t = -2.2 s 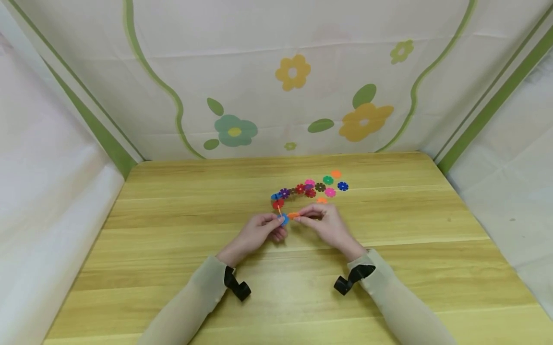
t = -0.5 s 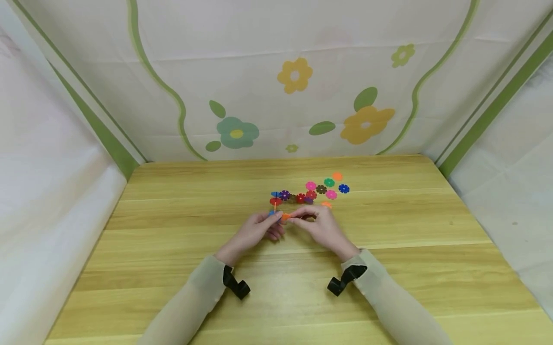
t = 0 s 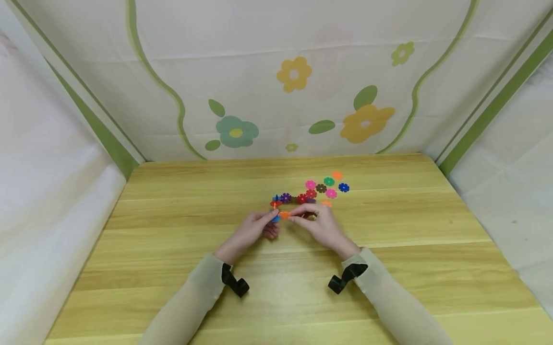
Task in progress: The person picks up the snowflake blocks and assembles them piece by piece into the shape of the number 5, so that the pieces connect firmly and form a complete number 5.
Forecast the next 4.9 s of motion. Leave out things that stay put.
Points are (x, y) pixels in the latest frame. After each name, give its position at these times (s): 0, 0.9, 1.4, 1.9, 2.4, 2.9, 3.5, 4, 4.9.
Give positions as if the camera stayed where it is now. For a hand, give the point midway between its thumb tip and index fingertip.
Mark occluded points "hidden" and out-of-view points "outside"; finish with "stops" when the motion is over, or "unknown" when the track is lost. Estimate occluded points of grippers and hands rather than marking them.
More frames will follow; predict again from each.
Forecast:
yellow snowflake block: hidden (315, 218) (305, 212) (299, 213) (297, 213) (295, 212) (294, 213) (295, 210) (290, 214)
right hand: (290, 219) (318, 219) (307, 215) (302, 216) (300, 216) (298, 216) (296, 217) (296, 214) (292, 216)

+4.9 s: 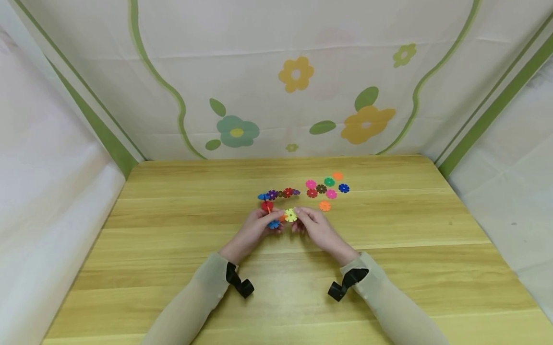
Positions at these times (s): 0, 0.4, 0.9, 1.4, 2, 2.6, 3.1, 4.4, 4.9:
multicolored snowflake block assembly: (270, 204) (274, 208) (271, 228) (271, 232) (272, 233) (269, 233) stops
orange snowflake block: (325, 206) (325, 206) (325, 206) (324, 206) (323, 206) (302, 212) (300, 214) (297, 212) (295, 214)
left hand: (284, 214) (266, 210) (286, 217) stops
right hand: (292, 216) (295, 215) (293, 217) (313, 201) (325, 209) (303, 218) (302, 220) (298, 215) (297, 217)

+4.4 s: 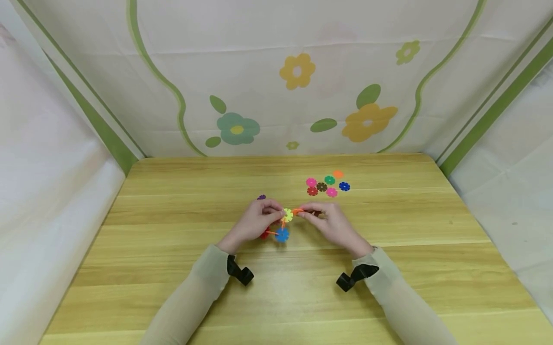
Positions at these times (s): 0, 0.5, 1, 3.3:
multicolored snowflake block assembly: (266, 233) (265, 234) (264, 233) (279, 231)
orange snowflake block: (283, 225) (282, 226) (281, 227) (302, 222)
yellow snowflake block: (287, 216) (287, 217) (286, 218) (306, 211)
left hand: (284, 214) (284, 216) (284, 217) (301, 212)
right hand: (298, 214) (297, 216) (296, 217) (280, 238)

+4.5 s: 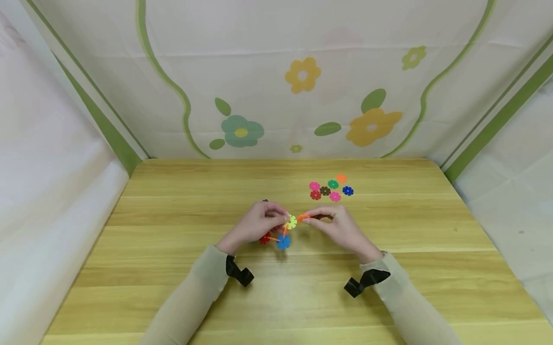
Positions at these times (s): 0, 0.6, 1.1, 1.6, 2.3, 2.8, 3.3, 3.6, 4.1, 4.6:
orange snowflake block: (303, 217) (300, 220) (300, 217) (294, 213) (293, 214) (292, 215) (292, 216) stops
pink snowflake block: (335, 196) (335, 196) (335, 196) (335, 196) (332, 197) (318, 206) (305, 216) (304, 219) stops
right hand: (305, 221) (300, 225) (304, 219) (309, 210) (335, 199) (320, 205) (307, 214) (305, 216) stops

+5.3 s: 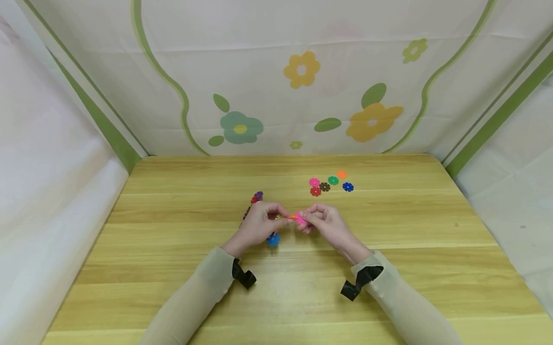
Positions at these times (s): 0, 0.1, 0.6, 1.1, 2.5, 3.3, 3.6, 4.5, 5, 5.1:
multicolored snowflake block assembly: (264, 235) (264, 235) (260, 238) (257, 237) (254, 240) (256, 244) (257, 244) (257, 247) (263, 249) (262, 249)
orange snowflake block: (292, 217) (292, 216) (289, 212) hidden (280, 213) (279, 213) (279, 213) (281, 218) stops
pink snowflake block: (301, 219) (300, 219) (298, 216) (292, 216) (287, 208) (286, 208) (285, 208) (288, 212) stops
red snowflake block: (315, 192) (315, 192) (315, 192) (315, 190) (307, 192) (297, 205) (296, 206) (299, 211) (299, 207) (297, 206)
left hand: (291, 221) (293, 221) (296, 214) (292, 213) (285, 206) (283, 205) (284, 206) (288, 210) stops
right hand: (302, 216) (302, 215) (300, 210) (321, 192) (306, 197) (298, 209) (298, 210) (297, 215) (305, 204) (314, 193)

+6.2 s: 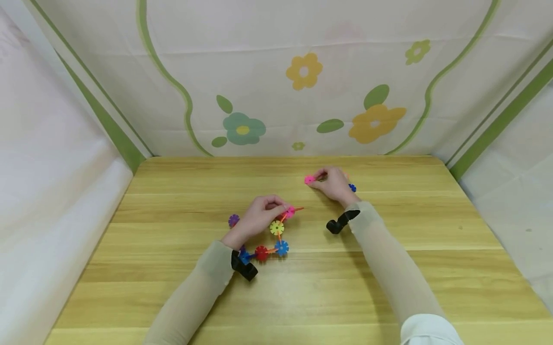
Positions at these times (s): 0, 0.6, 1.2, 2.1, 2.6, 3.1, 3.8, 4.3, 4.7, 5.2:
pink snowflake block: (309, 179) (312, 201) (308, 209) (301, 211) (301, 211) (302, 210) (303, 209) (301, 209) (301, 209) (306, 208)
right hand: (312, 181) (315, 200) (311, 209) (304, 212) (303, 212) (304, 210) (304, 208) (303, 207) (304, 207) (308, 205)

